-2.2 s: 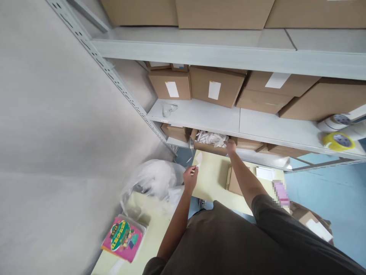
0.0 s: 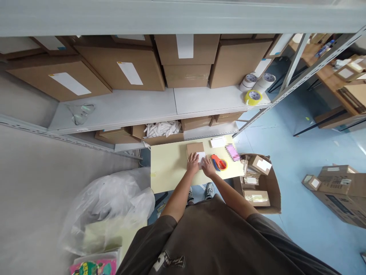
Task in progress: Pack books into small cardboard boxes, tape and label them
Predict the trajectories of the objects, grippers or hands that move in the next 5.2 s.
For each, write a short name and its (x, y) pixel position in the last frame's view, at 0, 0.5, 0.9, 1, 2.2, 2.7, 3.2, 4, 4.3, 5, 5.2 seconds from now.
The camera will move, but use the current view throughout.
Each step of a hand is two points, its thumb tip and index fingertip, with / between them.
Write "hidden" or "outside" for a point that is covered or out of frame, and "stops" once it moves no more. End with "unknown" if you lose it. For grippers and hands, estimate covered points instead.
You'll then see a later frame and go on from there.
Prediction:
small cardboard box: (196, 154) (184, 156) (187, 151) (190, 147) (262, 166) stops
white shipping label: (201, 157) (185, 155) (188, 151) (191, 149) (264, 166) stops
orange and blue tape dispenser: (218, 163) (218, 163) (218, 163) (218, 163) (218, 163) (218, 163) (218, 163) (218, 161) (216, 162) (222, 155) (222, 155)
left hand: (200, 163)/(200, 154) (184, 165)/(180, 160) (189, 165)/(182, 156) (191, 163)/(184, 154) (310, 188)/(301, 173) (291, 162)/(285, 155) (219, 143)/(216, 135) (211, 161)/(208, 152) (211, 167)/(209, 159) (216, 148)/(215, 143) (216, 149)/(215, 148)
right hand: (203, 166)/(203, 158) (190, 167)/(188, 161) (192, 166)/(194, 157) (195, 165)/(198, 155) (327, 206)/(329, 205) (306, 170)/(307, 165) (234, 146)/(234, 137) (223, 164)/(221, 159) (214, 168)/(215, 164) (225, 164)/(227, 159) (223, 166)/(225, 159)

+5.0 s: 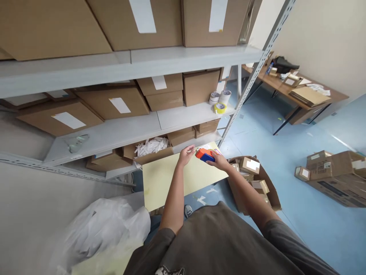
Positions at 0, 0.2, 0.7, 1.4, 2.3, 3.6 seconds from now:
orange and blue tape dispenser: (205, 156) (202, 154) (198, 146) (197, 122) (199, 111) hidden
left hand: (195, 149)/(195, 145) (193, 148)/(194, 149) (182, 139)/(185, 140) (186, 126)/(172, 122) (177, 139)/(174, 135) outside
right hand: (206, 161)/(209, 158) (203, 161)/(204, 157) (199, 150)/(201, 147) (201, 126)/(199, 121) (194, 118)/(191, 112) (117, 261)/(101, 259)

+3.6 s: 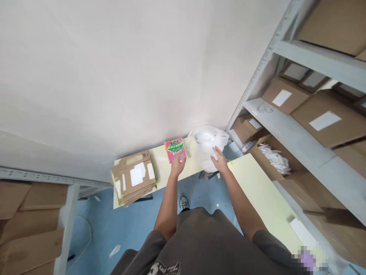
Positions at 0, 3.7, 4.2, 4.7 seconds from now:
pink book: (175, 149) (170, 159) (173, 157) (175, 159)
right hand: (212, 156)/(212, 147) (181, 163)/(178, 156) (183, 162)/(181, 152) (184, 164)/(183, 157)

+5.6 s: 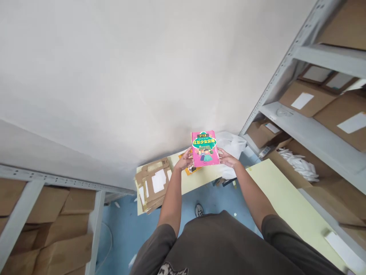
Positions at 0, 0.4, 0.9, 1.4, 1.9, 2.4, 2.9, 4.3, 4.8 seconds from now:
pink book: (205, 148) (259, 156) (333, 191) (329, 188) (356, 185) (364, 188) outside (277, 189) (273, 174)
left hand: (195, 162)/(193, 146) (244, 166)/(243, 147) (309, 188)/(312, 171) (305, 180)/(312, 169) (355, 203)/(359, 194) (344, 180)/(345, 167) outside unknown
right hand: (219, 161)/(216, 150) (277, 180)/(274, 163) (355, 229)/(358, 210) (340, 213)/(348, 206) (334, 205)/(345, 198) outside unknown

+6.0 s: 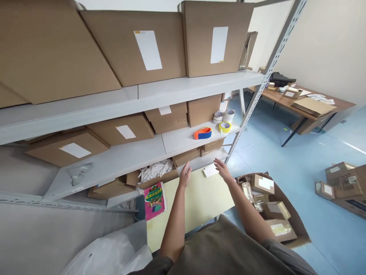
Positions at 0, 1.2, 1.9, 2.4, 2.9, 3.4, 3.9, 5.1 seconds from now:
orange and blue tape dispenser: (202, 134) (202, 139) (222, 183) (221, 186) (226, 187) stops
left hand: (192, 166)/(190, 162) (189, 169)/(186, 166) (195, 195)/(194, 189) (198, 194)/(195, 189) (158, 241)/(152, 236) outside outside outside
right hand: (214, 164)/(213, 159) (202, 145)/(202, 140) (224, 190)/(222, 185) (221, 187)/(221, 185) (186, 192)/(181, 185) (129, 261)/(123, 252) outside outside

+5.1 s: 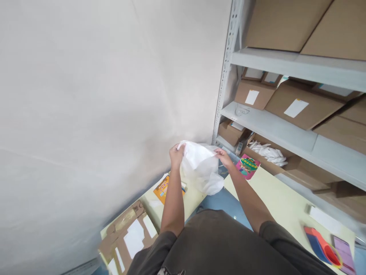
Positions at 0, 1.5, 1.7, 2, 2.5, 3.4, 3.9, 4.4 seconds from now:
pink book: (247, 166) (247, 166) (247, 166) (247, 166) (247, 166) (247, 163) (245, 164) (242, 158)
white foam wrapping sheet: (198, 157) (263, 193) (263, 194) (259, 198) (262, 200) (259, 202) stops
left hand: (186, 144)/(185, 150) (240, 181)/(240, 179) (244, 186)/(242, 185) (242, 191)/(241, 194) (245, 196)/(243, 195) (242, 172)/(239, 166) unknown
right hand: (213, 154)/(213, 154) (298, 212)/(301, 213) (299, 217)/(300, 216) (297, 220)/(297, 218) (275, 220)/(277, 214) (261, 182)/(264, 177) (246, 167)/(249, 166) (246, 162)/(249, 160)

